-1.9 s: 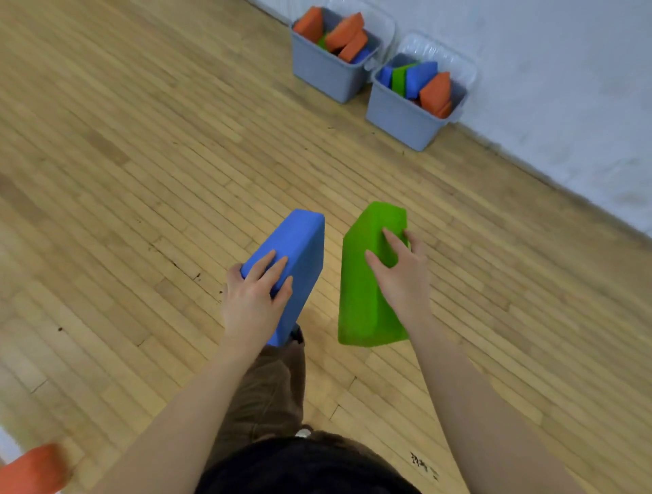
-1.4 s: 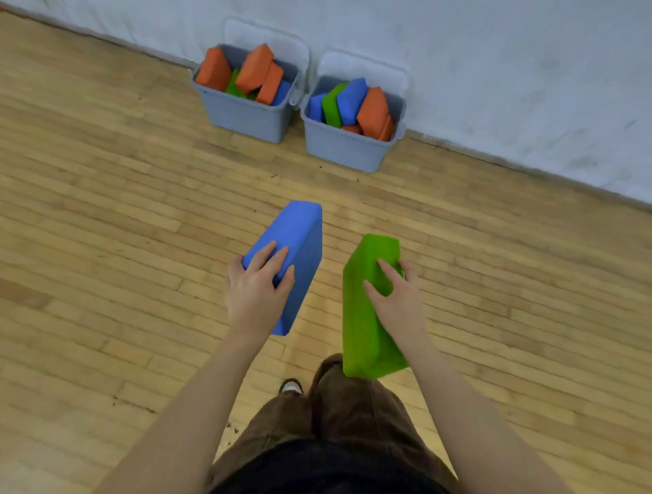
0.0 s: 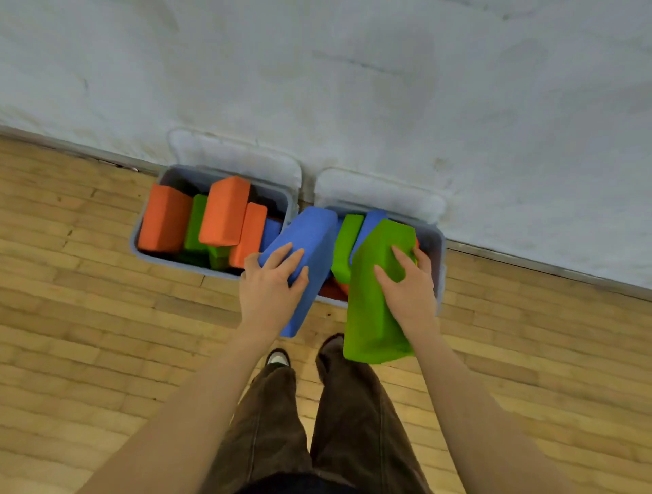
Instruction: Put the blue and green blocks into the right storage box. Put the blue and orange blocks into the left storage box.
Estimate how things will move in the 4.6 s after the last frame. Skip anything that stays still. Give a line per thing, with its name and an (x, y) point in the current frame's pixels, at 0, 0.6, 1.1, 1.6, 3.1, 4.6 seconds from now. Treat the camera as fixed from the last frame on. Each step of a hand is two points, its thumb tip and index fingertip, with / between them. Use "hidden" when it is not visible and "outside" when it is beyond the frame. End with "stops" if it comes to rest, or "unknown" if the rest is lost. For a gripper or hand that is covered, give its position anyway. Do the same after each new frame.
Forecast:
blue foam block: (304, 260) (392, 219) (389, 228) (392, 222) hidden hidden
green foam block: (379, 292) (431, 243) (424, 239) (431, 227) hidden hidden
left hand: (303, 267)/(298, 255) (388, 223)/(380, 218) (383, 258)/(371, 234) (369, 235)/(359, 233) outside outside
right hand: (378, 263)/(395, 242) (422, 234)/(435, 222) (409, 247)/(413, 243) (415, 230)/(412, 227) outside unknown

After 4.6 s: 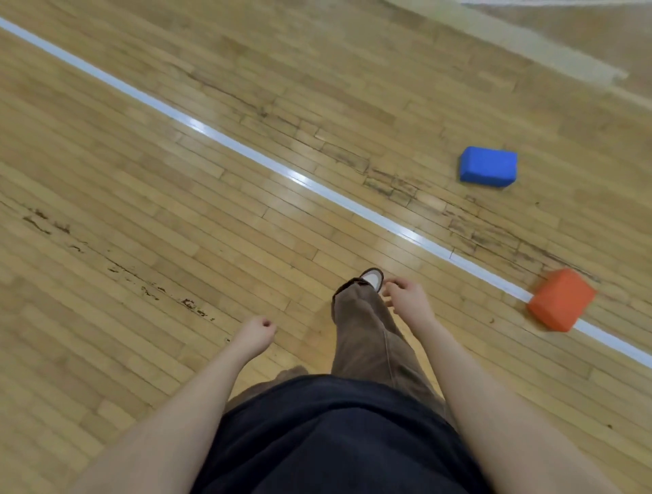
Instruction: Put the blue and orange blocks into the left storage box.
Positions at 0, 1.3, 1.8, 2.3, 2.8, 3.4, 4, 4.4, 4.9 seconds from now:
blue foam block: (488, 166) (488, 166) (488, 166) (493, 161) (538, 188) (558, 203) (584, 251) (584, 252) (564, 230)
orange foam block: (561, 299) (561, 299) (561, 299) (561, 299) (561, 299) (561, 299) (563, 302) (561, 299) (555, 267)
left hand: (275, 323)/(272, 324) (517, 84)/(519, 81) (489, 172)/(492, 160) (486, 171)/(489, 161) (530, 174)/(539, 173) (543, 201)/(549, 194) (572, 250)/(578, 243) (573, 250)/(579, 244) (562, 228)/(569, 221)
right hand: (391, 284)/(381, 285) (539, 105)/(542, 109) (495, 180)/(506, 171) (494, 173)/(504, 166) (540, 182)/(552, 176) (568, 199)/(575, 196) (564, 273)/(587, 282) (568, 272)/(584, 278) (567, 246)/(586, 246)

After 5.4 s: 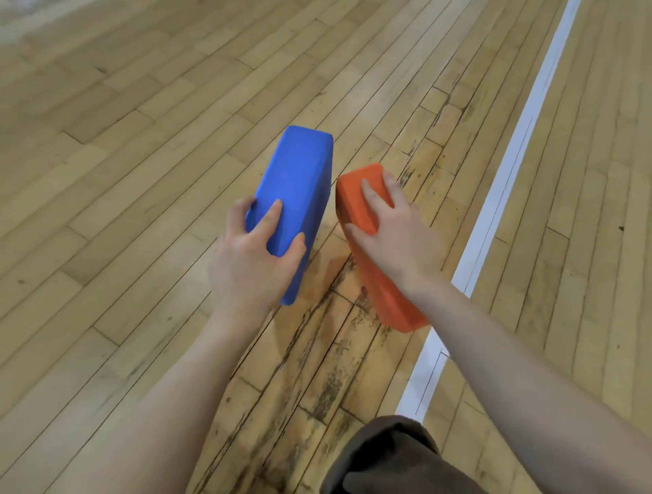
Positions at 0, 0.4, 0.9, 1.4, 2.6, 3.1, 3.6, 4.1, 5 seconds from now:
blue foam block: (291, 209) outside hidden hidden hidden hidden hidden hidden hidden
orange foam block: (379, 247) (476, 246) hidden hidden hidden hidden hidden hidden hidden
left hand: (298, 234)/(280, 202) (279, 55)/outside unknown
right hand: (349, 220)/(367, 174) (511, 51)/outside unknown

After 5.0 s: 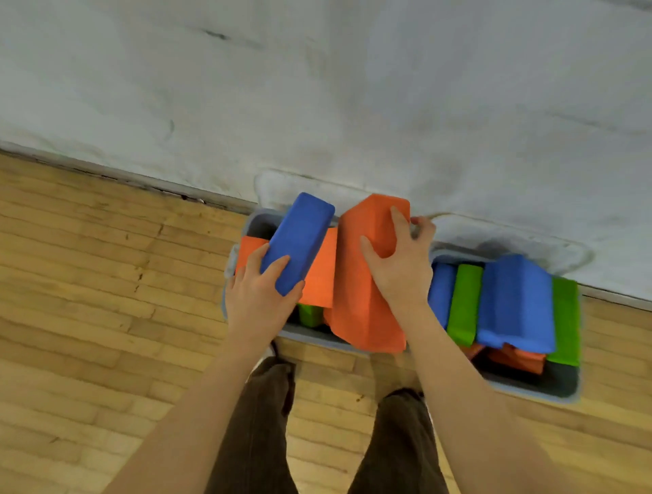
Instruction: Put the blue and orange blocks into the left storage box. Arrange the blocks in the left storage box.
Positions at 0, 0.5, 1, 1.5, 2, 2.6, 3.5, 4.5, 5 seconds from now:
blue foam block: (296, 242) (306, 235) (313, 246) (317, 266) (316, 250) (316, 250) (316, 250) (316, 250) (310, 249)
orange foam block: (369, 273) (343, 274) (354, 277) (367, 288) (376, 272) (400, 272) (419, 262) (413, 274) (402, 282)
left hand: (299, 287)/(285, 263) (306, 268)/(298, 254) (327, 286)/(319, 269) (353, 322)/(350, 281) (362, 302)/(358, 275) (393, 298)/(392, 281) (405, 274)/(403, 244) (366, 287)/(367, 269) (311, 275)/(295, 257)
right hand: (365, 237)/(396, 206) (350, 252)/(373, 236) (375, 267)/(385, 251) (371, 313)/(375, 293) (377, 301)/(382, 283) (410, 300)/(417, 283) (420, 295)/(432, 274) (387, 289)/(392, 267) (318, 304)/(334, 268)

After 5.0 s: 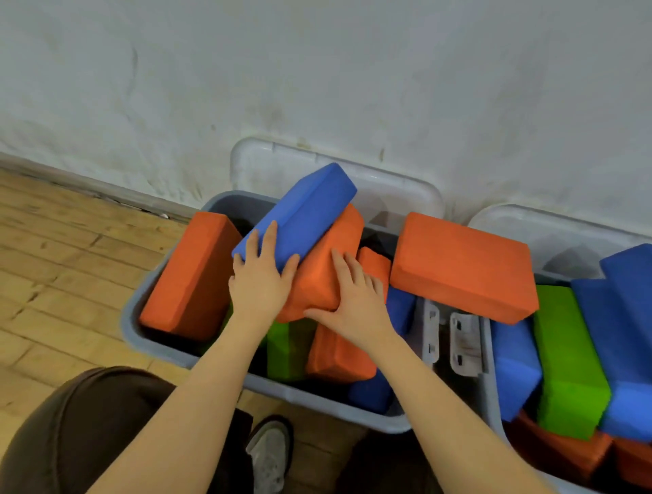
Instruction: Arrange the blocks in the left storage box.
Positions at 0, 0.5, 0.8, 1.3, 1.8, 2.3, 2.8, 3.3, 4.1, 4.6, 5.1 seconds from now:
blue foam block: (297, 218) (286, 215) (292, 182) (450, 161) (534, 191) (526, 227) stops
orange foam block: (321, 267) (311, 262) (317, 245) (462, 233) (496, 262) (471, 273) stops
orange foam block: (348, 326) (348, 326) (348, 326) (348, 326) (348, 326) (348, 326) (349, 312) (339, 293) (292, 259) (319, 200) (506, 99)
orange foam block: (192, 275) (192, 275) (192, 275) (192, 275) (192, 275) (192, 275) (192, 275) (192, 275) (224, 260) (257, 185) (405, 91)
left hand: (294, 251)/(271, 220) (270, 244)/(247, 221) (275, 226)/(252, 194) (421, 211)/(411, 172) (495, 227)/(488, 191) (444, 253)/(439, 219) (325, 321)/(322, 297) (294, 322)/(299, 290) (210, 308)/(201, 270) (216, 232)/(219, 212) (446, 91)/(436, 79)
right hand: (302, 308)/(335, 245) (287, 288)/(306, 240) (304, 265)/(324, 224) (471, 263)/(502, 229) (544, 285)/(571, 259) (510, 282)/(527, 243) (336, 357)/(352, 308) (305, 331)/(322, 286) (235, 297)/(245, 263) (267, 225)/(279, 180) (523, 99)/(587, 20)

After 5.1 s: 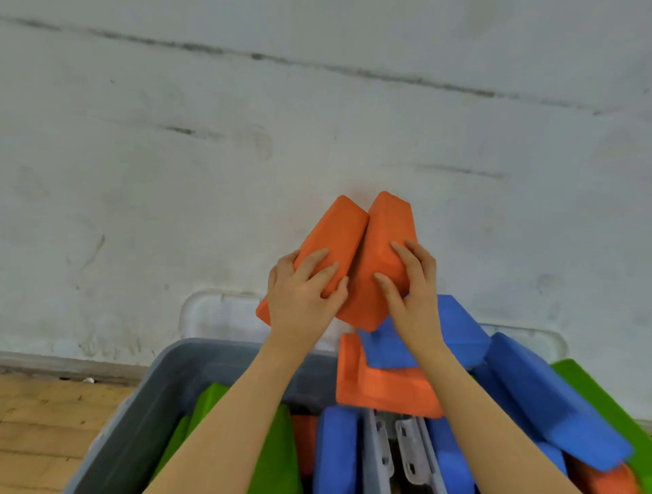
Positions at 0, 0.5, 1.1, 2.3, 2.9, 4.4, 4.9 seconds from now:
orange foam block: (380, 260) (433, 290) (418, 303) (412, 295) (412, 295) hidden hidden
orange foam block: (321, 255) (367, 268) (393, 244) (423, 242) (423, 242) hidden hidden
green foam block: (207, 409) (207, 409) (207, 409) (207, 409) (207, 409) (217, 457) (226, 463)
green foam block: (275, 453) (275, 453) (275, 453) (275, 453) (275, 453) (282, 489) (290, 491)
green foam block: (175, 443) (175, 443) (175, 443) (175, 443) (175, 443) (184, 488) (185, 485)
left hand: (340, 274)/(334, 267) (427, 299)/(411, 242) (421, 303)/(435, 254) (350, 327)/(344, 304) (205, 391)/(202, 376) (209, 429)/(208, 414) (204, 427)/(203, 401)
right hand: (379, 274)/(392, 243) (436, 313)/(465, 276) (437, 313)/(464, 290) (408, 328)/(412, 303) (248, 392)/(258, 370) (223, 408)/(240, 391) (229, 413)/(247, 395)

